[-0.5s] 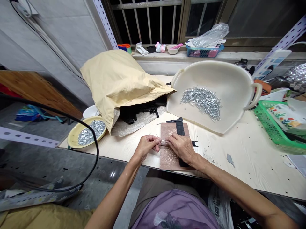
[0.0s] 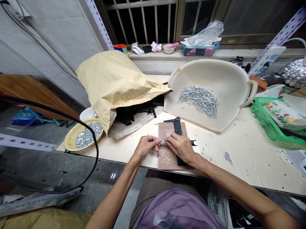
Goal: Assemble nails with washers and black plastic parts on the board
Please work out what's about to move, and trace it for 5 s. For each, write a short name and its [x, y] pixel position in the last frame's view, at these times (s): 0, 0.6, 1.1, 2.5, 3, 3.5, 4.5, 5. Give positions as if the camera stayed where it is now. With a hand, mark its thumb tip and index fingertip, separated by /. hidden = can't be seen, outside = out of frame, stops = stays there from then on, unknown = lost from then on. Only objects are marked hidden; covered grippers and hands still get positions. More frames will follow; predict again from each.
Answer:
black plastic part with nail: [179, 142] [183, 146] [187, 143] [194, 136] [192, 124] [195, 140] hidden hidden
black plastic part with nail: [173, 120] [173, 120] [173, 120] [173, 120] [173, 120] [173, 120] [166, 119] [169, 112]
left hand: [162, 140]/[160, 144] [167, 142]/[163, 146] [169, 136]/[167, 144] [163, 142]/[168, 130] [163, 142]/[168, 130] [163, 142]/[169, 130] [163, 144]/[168, 136] [139, 139]/[140, 135]
right hand: [167, 141]/[168, 142] [169, 145]/[169, 144] [177, 141]/[174, 140] [183, 136]/[181, 138] [182, 127]/[181, 128] [183, 141]/[182, 144] [165, 119]/[161, 119] [165, 114]/[162, 113]

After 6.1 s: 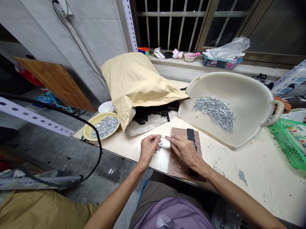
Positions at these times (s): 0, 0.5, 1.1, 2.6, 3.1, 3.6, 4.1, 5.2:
black plastic part with nail: [180, 142] [185, 146] [187, 145] [187, 150] [189, 152] [192, 152] [212, 140] [209, 147]
left hand: [162, 136]/[162, 138] [164, 140]/[164, 143] [166, 140]/[166, 143] [169, 144]/[166, 150] [172, 146]/[168, 151] [176, 147]/[171, 151] [184, 142]/[182, 135] [178, 148]/[186, 143]
right hand: [171, 143]/[166, 138] [174, 146]/[168, 142] [177, 144]/[173, 142] [175, 148]/[174, 149] [175, 149]/[174, 150] [179, 150]/[177, 150] [197, 136]/[196, 136] [197, 143]/[195, 144]

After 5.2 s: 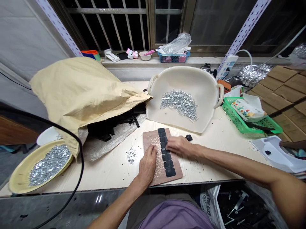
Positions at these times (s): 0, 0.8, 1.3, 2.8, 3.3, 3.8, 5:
black plastic part with nail: [179, 142] [187, 153] hidden hidden hidden hidden hidden
bunch of black plastic parts: hidden hidden hidden hidden hidden [139, 113] [153, 162]
left hand: [151, 155]/[157, 147] [154, 154]/[157, 148] [160, 153]/[158, 150] [148, 151]/[151, 146] [140, 113]/[139, 110] [138, 117]/[140, 109] [157, 171]/[159, 163]
right hand: [167, 143]/[167, 144] [176, 160]/[176, 160] outside/[283, 203] [204, 180]/[200, 167] unknown

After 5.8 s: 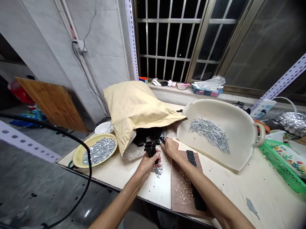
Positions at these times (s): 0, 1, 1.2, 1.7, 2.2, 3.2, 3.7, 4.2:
bunch of black plastic parts: [151, 150] [159, 135] [159, 136] [179, 146] [188, 144] [189, 159] [191, 168] [183, 165]
left hand: [161, 152]/[160, 151] [170, 138]/[169, 138] [169, 140]/[168, 140] [177, 150]/[178, 149] [199, 151]/[197, 152] [202, 169]/[200, 164] [203, 181]/[200, 168] [198, 179]/[195, 171]
right hand: [162, 142]/[165, 143] [170, 136]/[170, 136] [168, 136]/[168, 135] [191, 142]/[189, 145] [209, 134]/[207, 139] [231, 145]/[234, 129] [216, 165]/[213, 157] [220, 146]/[218, 147]

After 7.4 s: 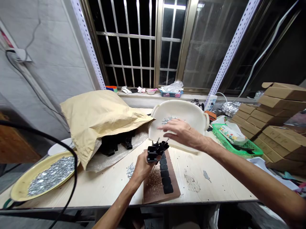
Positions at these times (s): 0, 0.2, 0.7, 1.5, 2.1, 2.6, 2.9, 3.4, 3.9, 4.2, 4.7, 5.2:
bunch of black plastic parts: [156, 151] [152, 150] [151, 149] [157, 147] [159, 150] [153, 145] [157, 146] [156, 142] [158, 146] [160, 149] [165, 155] [164, 145]
left hand: [159, 157]/[157, 158] [157, 155]/[154, 157] [159, 152]/[157, 150] [162, 154]/[158, 156] [164, 155]/[160, 156] [159, 150]/[156, 152] [161, 149]/[158, 150] [165, 148]/[163, 149] [169, 153]/[167, 154] [171, 156]/[169, 156] [175, 165]/[172, 158] [170, 148]/[169, 146]
right hand: [165, 134]/[159, 130] [183, 123]/[181, 124] [180, 132]/[181, 133] [179, 125]/[182, 112] [161, 141]/[159, 137] [187, 134]/[187, 137] [184, 133]/[184, 135] [182, 126]/[182, 115] [158, 132]/[158, 124] [158, 140]/[156, 134] [168, 153]/[162, 155] [168, 144]/[166, 142]

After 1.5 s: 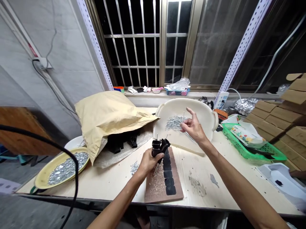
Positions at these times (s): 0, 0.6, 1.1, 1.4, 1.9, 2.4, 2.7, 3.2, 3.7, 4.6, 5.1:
bunch of black plastic parts: [160, 147] [161, 150] [155, 145] [159, 146] [158, 142] [159, 147] [160, 150] [165, 156] [166, 146] [172, 144] [173, 144]
left hand: [164, 155]/[161, 156] [166, 156]/[162, 157] [161, 151]/[159, 152] [163, 150]/[160, 151] [167, 148]/[165, 149] [170, 155]/[169, 155] [172, 158]/[170, 157] [176, 167]/[174, 160] [172, 149]/[171, 147] [175, 155]/[174, 140] [180, 161]/[177, 155]
right hand: [182, 125]/[186, 112] [161, 142]/[159, 138] [193, 134]/[192, 137] [190, 133]/[189, 135] [186, 126]/[187, 115] [157, 133]/[157, 124] [157, 141]/[155, 134] [168, 155]/[163, 156] [169, 144]/[168, 142] [168, 148]/[169, 143] [171, 149]/[171, 138]

